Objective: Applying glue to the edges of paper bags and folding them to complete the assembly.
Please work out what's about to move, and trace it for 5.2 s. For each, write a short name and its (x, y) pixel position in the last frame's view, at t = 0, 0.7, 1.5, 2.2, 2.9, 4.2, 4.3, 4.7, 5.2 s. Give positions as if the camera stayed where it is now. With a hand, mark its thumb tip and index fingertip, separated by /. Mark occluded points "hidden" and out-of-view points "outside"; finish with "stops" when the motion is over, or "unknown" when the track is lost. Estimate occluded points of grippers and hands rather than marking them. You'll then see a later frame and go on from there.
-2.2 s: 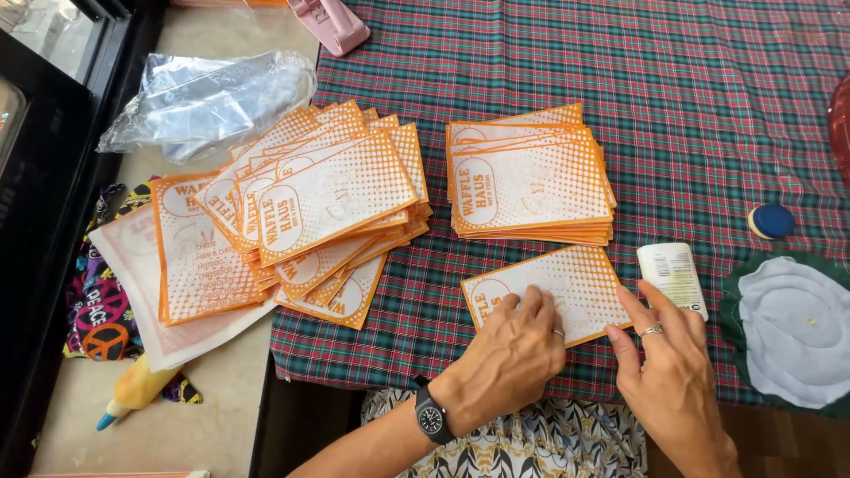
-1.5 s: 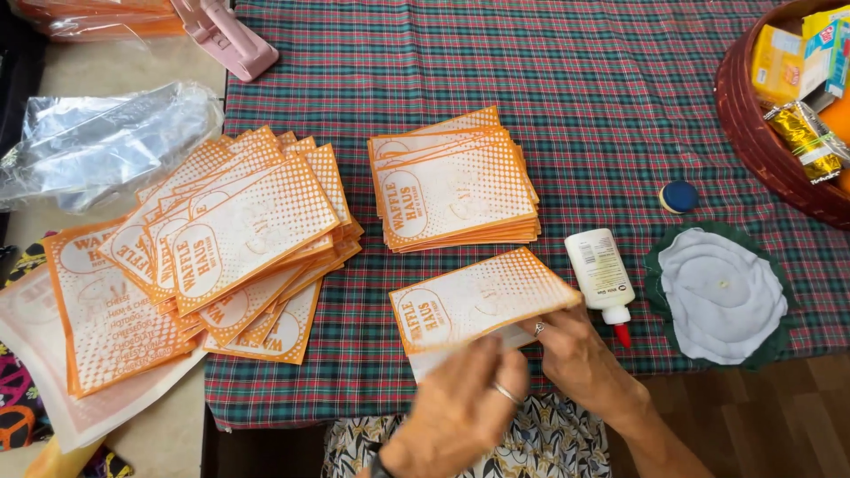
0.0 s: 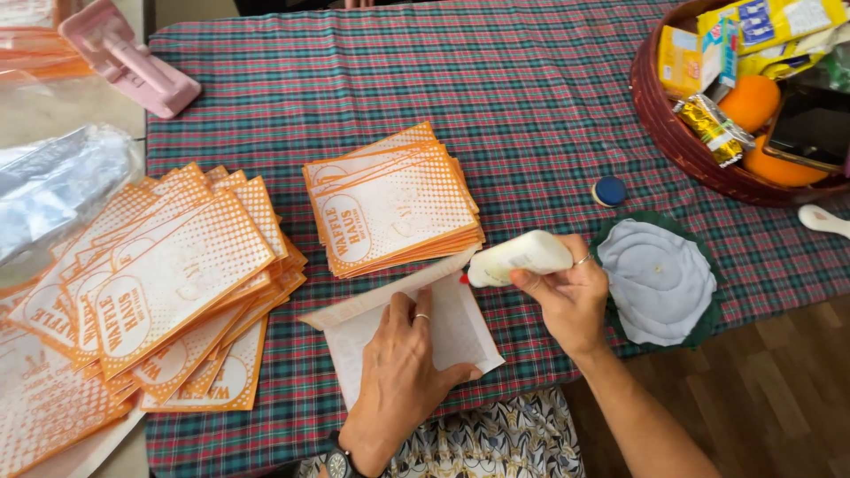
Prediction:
white glue bottle with red tip: (521, 259) (544, 314) (581, 322) (555, 334) (429, 378) (545, 271) stops
orange and white Waffle Haus paper bag: (409, 325) (394, 307) (410, 317) (399, 323) (394, 298) (416, 337) stops
left hand: (474, 378)/(423, 286) (478, 392)/(421, 288) (481, 381)/(425, 284) (453, 362)/(422, 285) (420, 319)/(435, 293) (482, 435)/(477, 433) (463, 436)/(457, 432) (402, 411)/(397, 391) (388, 405)/(394, 384)
right hand: (515, 275)/(534, 249) (544, 331)/(556, 302) (584, 339)/(594, 305) (554, 350)/(568, 320) (444, 392)/(449, 349) (527, 286)/(493, 278) (526, 317)/(502, 307) (484, 380)/(477, 363) (484, 375)/(474, 358)

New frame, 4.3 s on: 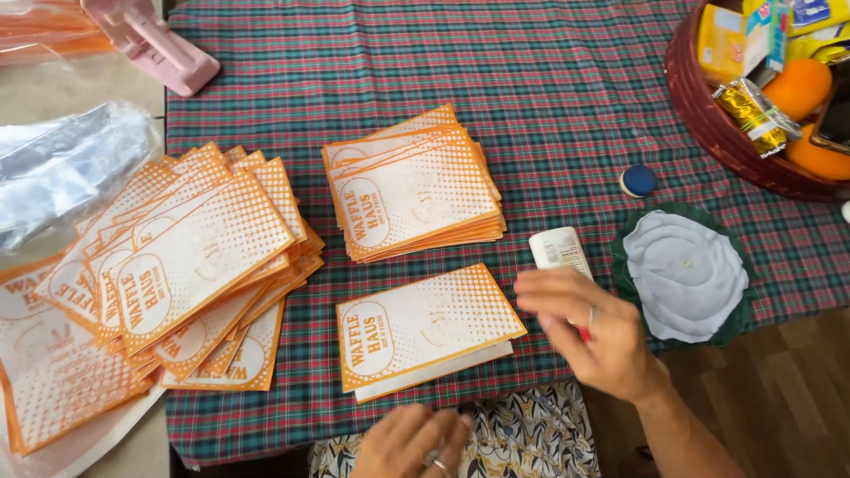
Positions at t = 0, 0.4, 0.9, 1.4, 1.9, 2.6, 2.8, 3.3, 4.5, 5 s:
orange and white Waffle Haus paper bag: (428, 331) (421, 331) (420, 328) (419, 329) (425, 329) (427, 332) (426, 330) (415, 384) (197, 263) (197, 263)
orange and white Waffle Haus paper bag: (416, 194) (416, 194) (416, 194) (416, 194) (416, 194) (416, 194) (416, 194) (420, 204) (437, 319) (441, 331)
left hand: (472, 430)/(466, 426) (411, 402)/(406, 382) (396, 395)/(403, 374) (398, 391)/(401, 369) (424, 386)/(407, 370) (369, 335)/(353, 299) (350, 360)/(342, 309) (409, 407)/(424, 370) (430, 370)/(432, 345) (478, 361)/(483, 331)
right hand: (542, 312)/(518, 301) (496, 375)/(489, 358) (495, 369)/(485, 352) (492, 366)/(484, 350) (503, 355)/(473, 275) (500, 353)/(472, 278) (492, 339)/(474, 279) (490, 232)/(456, 215) (531, 317)/(513, 312) (528, 318)/(484, 285)

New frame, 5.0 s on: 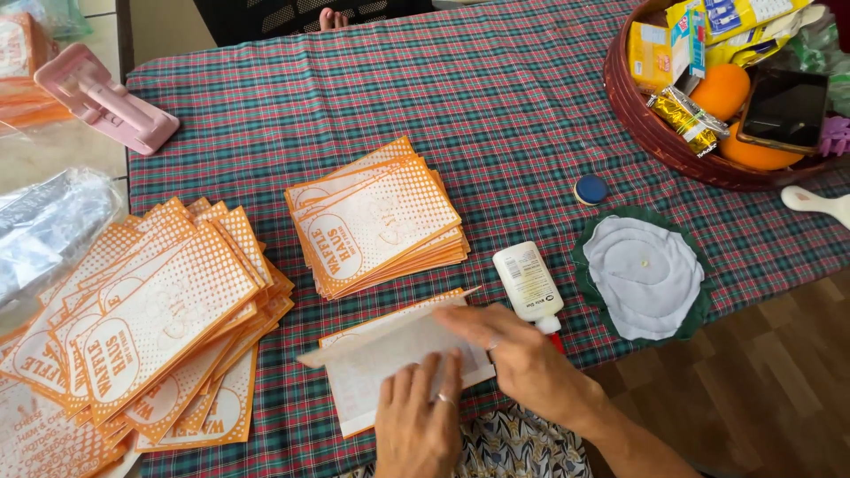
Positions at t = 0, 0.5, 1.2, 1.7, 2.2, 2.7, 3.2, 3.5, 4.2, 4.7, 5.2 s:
white glue bottle with red tip: (527, 284) (522, 285) (538, 299) (511, 278) (513, 292) (550, 350) (537, 358) (437, 403) (541, 303) (499, 312) (499, 312)
left hand: (452, 382)/(452, 352) (439, 348)/(414, 346) (449, 356)/(425, 305) (467, 394)/(423, 300) (468, 405)/(424, 315) (468, 408)/(424, 319) (442, 374)/(425, 324) (427, 332)/(409, 358) (461, 422)/(458, 400) (407, 420)/(402, 401) (394, 413)/(392, 388)
right hand: (496, 334)/(447, 307) (515, 299)/(530, 249) (538, 316)/(554, 282) (510, 289)/(534, 270) (511, 307)/(533, 284) (553, 363)/(567, 334) (536, 372)/(550, 345) (449, 417)/(459, 380) (549, 287)/(556, 256) (484, 390)/(470, 373) (482, 392)/(461, 373)

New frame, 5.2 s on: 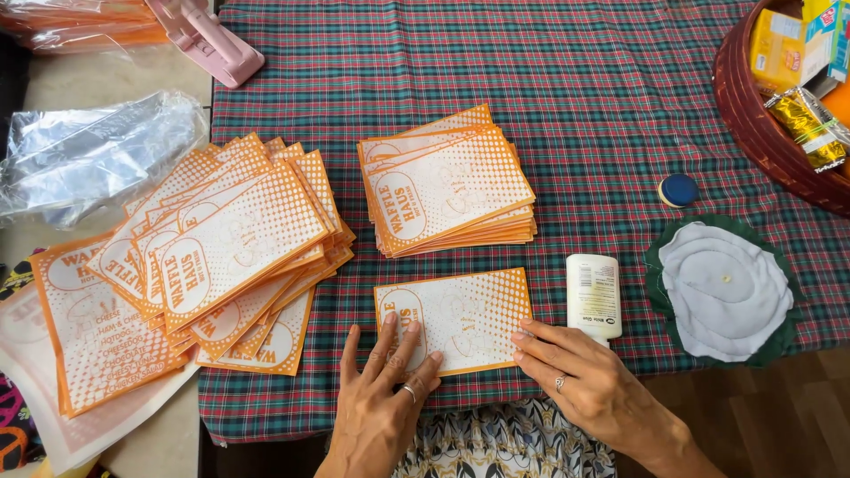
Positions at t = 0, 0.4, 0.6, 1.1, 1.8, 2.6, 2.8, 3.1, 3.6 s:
white glue bottle with red tip: (594, 299) (594, 299) (594, 299) (594, 299) (594, 299) (594, 299) (584, 296) (625, 290) (618, 295)
orange and white Waffle Haus paper bag: (454, 324) (453, 323) (456, 324) (460, 327) (457, 326) (243, 238) stops
orange and white Waffle Haus paper bag: (452, 189) (452, 189) (452, 189) (452, 189) (448, 188) (458, 315) (460, 314) (460, 312) (463, 305)
left hand: (437, 379)/(441, 354) (439, 394)/(444, 354) (436, 405)/(442, 355) (484, 317)/(490, 302) (514, 400)/(461, 300) (378, 299)/(312, 246) (463, 375)/(461, 329) (448, 343)/(452, 330) (474, 352)/(498, 330)
right hand: (530, 377)/(512, 353) (521, 360)/(513, 346) (527, 362)/(503, 295) (528, 365)/(508, 281) (499, 271)/(492, 232) (549, 324)/(552, 287) (589, 303)/(625, 249) (625, 297)/(626, 264) (617, 311)/(642, 283)

